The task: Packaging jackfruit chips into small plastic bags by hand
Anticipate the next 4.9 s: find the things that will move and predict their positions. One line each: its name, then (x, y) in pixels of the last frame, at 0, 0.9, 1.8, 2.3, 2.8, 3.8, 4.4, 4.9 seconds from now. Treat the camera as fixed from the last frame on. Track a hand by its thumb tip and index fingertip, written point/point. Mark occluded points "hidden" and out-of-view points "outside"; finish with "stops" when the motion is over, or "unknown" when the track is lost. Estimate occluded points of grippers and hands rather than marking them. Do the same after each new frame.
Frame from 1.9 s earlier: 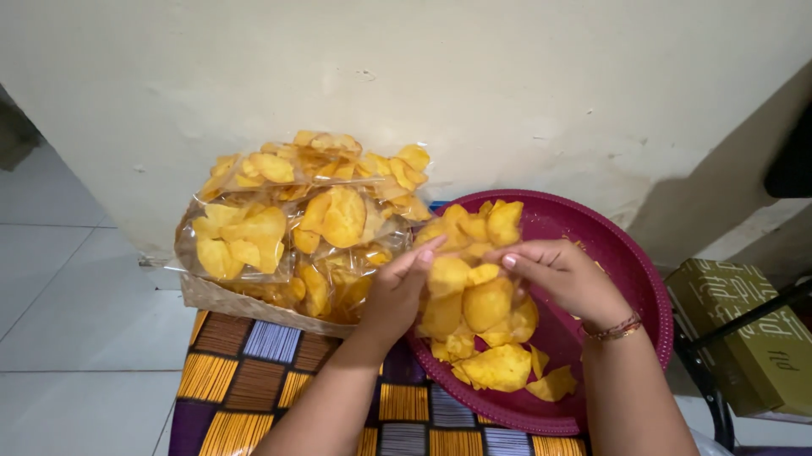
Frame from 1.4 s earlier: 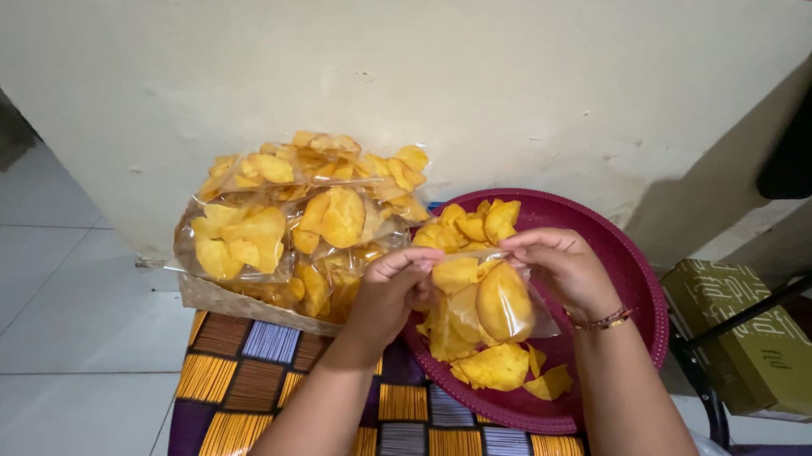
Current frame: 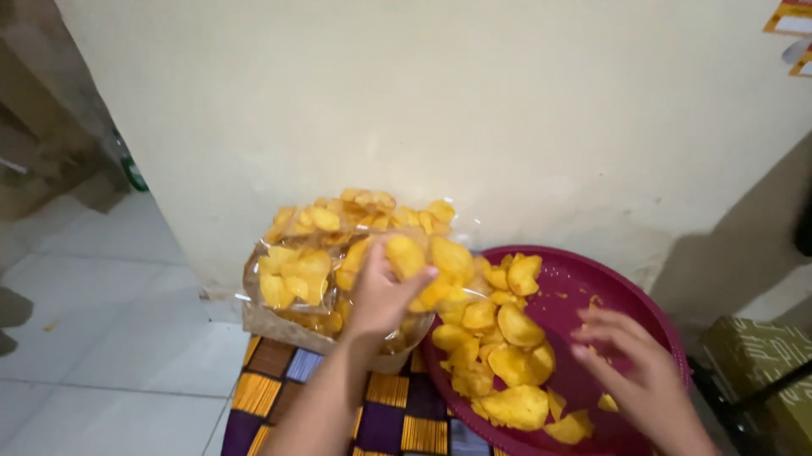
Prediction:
small clear bag of chips: (429, 269) (394, 203) stops
small clear bag of chips: hidden hidden hidden hidden hidden (514, 361) (512, 395) (509, 371)
left hand: (434, 268)/(402, 236) (412, 189)/(375, 170) (503, 347)/(500, 344) (497, 348)/(498, 344) (497, 351)/(500, 341) (502, 342)/(522, 332) (498, 342)/(504, 347) (486, 335)/(486, 336)
right hand: (577, 352)/(569, 339) outside unknown

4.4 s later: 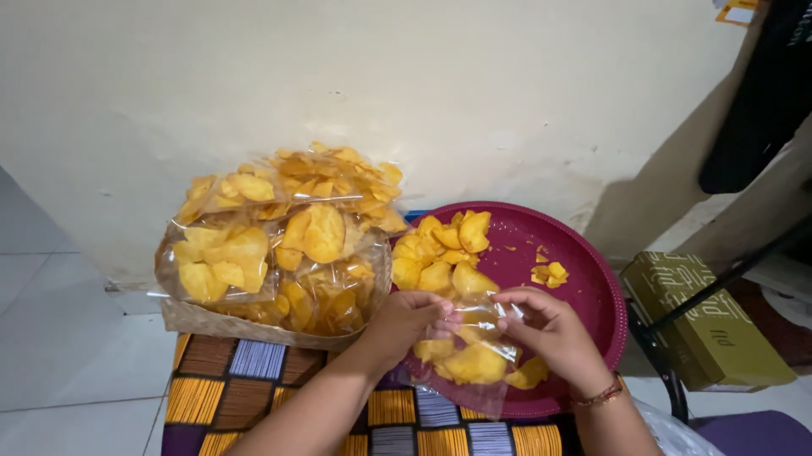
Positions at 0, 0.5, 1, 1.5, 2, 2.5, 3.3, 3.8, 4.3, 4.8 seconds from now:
small clear bag of chips: (467, 355) (463, 332) (463, 326) (457, 345) (463, 349) (469, 358) (448, 368) (486, 270) (458, 269) (454, 277)
large oval jackfruit chip: (475, 364) (475, 364) (475, 364) (539, 303) (487, 305) (484, 320) (445, 352) (476, 287) (442, 286) (439, 294)
rounded jackfruit chip: hidden hidden hidden hidden hidden hidden hidden hidden (510, 318) (543, 286)
left hand: (451, 305)/(456, 308) (439, 299)/(439, 299) (448, 315)/(429, 307) (448, 322)/(438, 293) (457, 335)/(450, 298) (462, 338)/(453, 303) (457, 317)/(451, 301) (437, 286)/(440, 285) (421, 281)/(428, 263) (423, 281)/(438, 270)
right hand: (502, 324)/(493, 298) (499, 343)/(485, 322) (514, 342)/(515, 328) (572, 304)/(567, 291) (525, 301)/(516, 292) (515, 305)/(504, 297) (482, 335)/(475, 334) (513, 295)/(518, 283) (492, 357)/(495, 344) (559, 298)/(562, 283)

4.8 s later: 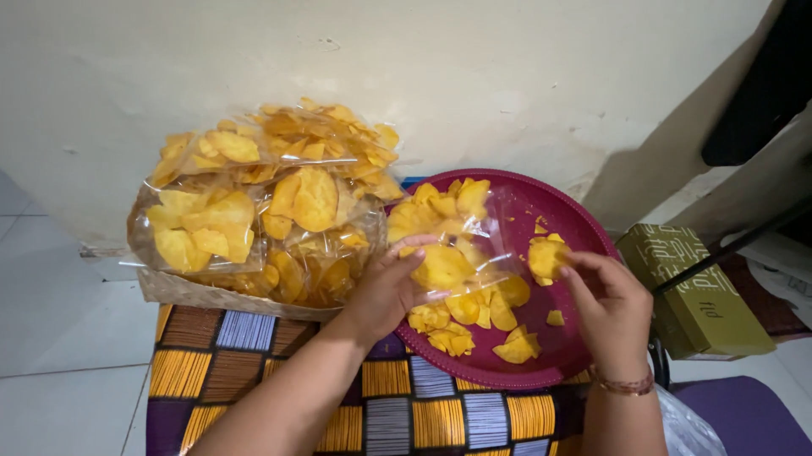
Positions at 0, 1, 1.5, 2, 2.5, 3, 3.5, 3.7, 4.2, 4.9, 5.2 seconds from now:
small clear bag of chips: (454, 248) (455, 259) (449, 246) (455, 259) (466, 278) (452, 262) (447, 258) (448, 259) (449, 258) (452, 279) (450, 275)
large oval jackfruit chip: (439, 266) (449, 278) (443, 267) (453, 278) (462, 299) (447, 277) (441, 275) (443, 279) (446, 280) (455, 295) (452, 292)
rounded jackfruit chip: (547, 258) (426, 248) (416, 241) (426, 251) (435, 269) (411, 255) (403, 249) (405, 253) (408, 253) (423, 262) (421, 258)
ragged jackfruit chip: (502, 312) (502, 312) (498, 309) (542, 257) (476, 273) hidden hidden hidden hidden hidden hidden
small chip fragments: (541, 277) (541, 277) (541, 277) (541, 277) (541, 277) (541, 277) (541, 277) (539, 278) (522, 294) (487, 255) hidden
left hand: (422, 252)/(437, 240) (419, 257)/(424, 252) (422, 253)/(413, 239) (443, 283)/(420, 246) (455, 303)/(453, 267) (437, 287)/(428, 250) (439, 269)/(433, 231) (438, 275)/(431, 236) (437, 276)/(434, 237) (448, 292)/(451, 255) (445, 287)/(446, 251)
right hand: (562, 271)/(567, 256) (552, 274)/(540, 263) (506, 333)/(489, 317) (554, 288)/(559, 284) (493, 286)/(497, 279) (536, 267)/(533, 256) (545, 315)/(536, 302) (538, 287)/(532, 263) (526, 309)/(519, 290) (493, 274)/(484, 248) (492, 261)/(485, 238)

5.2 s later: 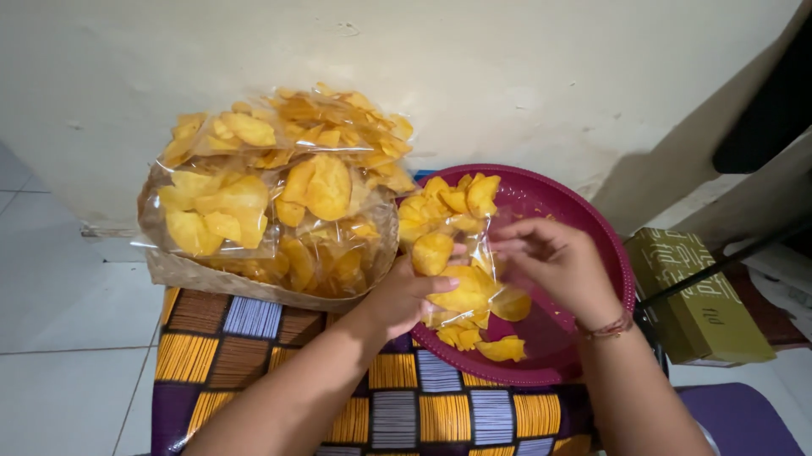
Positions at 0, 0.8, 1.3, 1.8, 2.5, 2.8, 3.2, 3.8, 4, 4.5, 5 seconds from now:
small clear bag of chips: (462, 271) (462, 252) (464, 257) (463, 257) (462, 256) (467, 256) (468, 258) (466, 264) (466, 264) (463, 253) (488, 262)
large oval jackfruit chip: (463, 288) (457, 270) (459, 276) (459, 275) (457, 273) (456, 272) (458, 275) (459, 279) (460, 282) (459, 269) (495, 273)
rounded jackfruit chip: (433, 252) (419, 242) (420, 245) (420, 246) (420, 243) (419, 244) (421, 246) (421, 248) (425, 250) (416, 241) (454, 270)
angular jackfruit chip: (502, 348) (502, 348) (502, 348) (502, 348) (502, 348) (502, 348) (505, 340) (560, 281) (555, 276) hidden hidden
cluster of broken chip pieces: hidden hidden (544, 329) (545, 321) (518, 210) hidden hidden hidden hidden hidden hidden
left hand: (457, 283)/(458, 246) (451, 269)/(439, 238) (453, 268)/(441, 237) (454, 270)/(448, 238) (452, 266)/(436, 223) (450, 264)/(434, 219) (450, 269)/(438, 225) (453, 273)/(456, 245) (455, 279)/(455, 249) (444, 264)/(438, 229) (456, 261)/(468, 238)
right hand: (507, 259)/(501, 235) (552, 285)/(532, 271) (544, 328)/(536, 322) (548, 316)/(544, 297) (508, 218)/(500, 210) (555, 298)/(544, 292) (512, 347)/(513, 332) (573, 279)/(577, 264) (579, 253)/(580, 238) (551, 226)/(554, 199) (528, 236)/(505, 233)

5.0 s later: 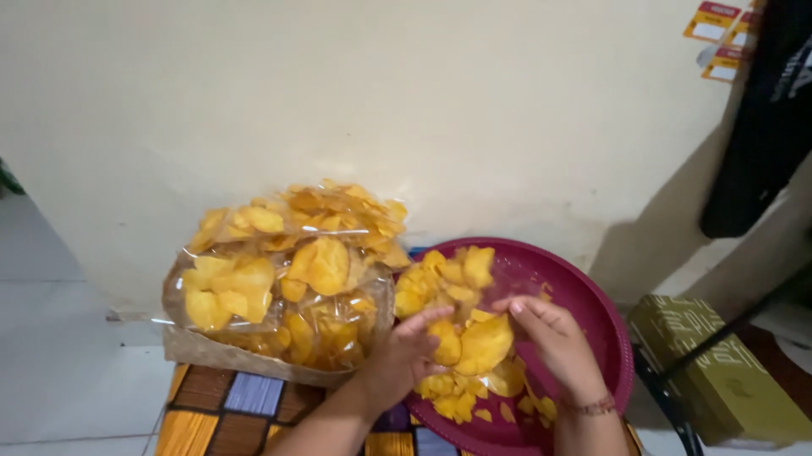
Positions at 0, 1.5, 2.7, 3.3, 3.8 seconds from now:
small clear bag of chips: (472, 332) (466, 325) (235, 173) (263, 199) (249, 201)
left hand: (442, 332)/(456, 310) (441, 332)/(438, 327) (241, 172)/(182, 150) (299, 180)/(252, 169) (359, 281)/(346, 238)
right hand: (512, 307)/(492, 305) (500, 319)/(494, 327) (500, 313)/(499, 297) (494, 317)/(492, 303) (500, 323)/(489, 314)

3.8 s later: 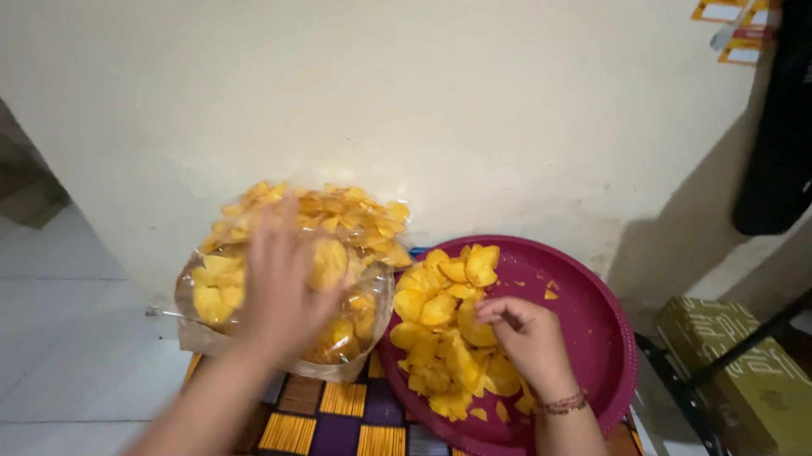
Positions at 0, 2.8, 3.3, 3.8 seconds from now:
right hand: (489, 319)/(478, 310) outside/(652, 447) outside/(625, 443) (625, 425)/(627, 414)

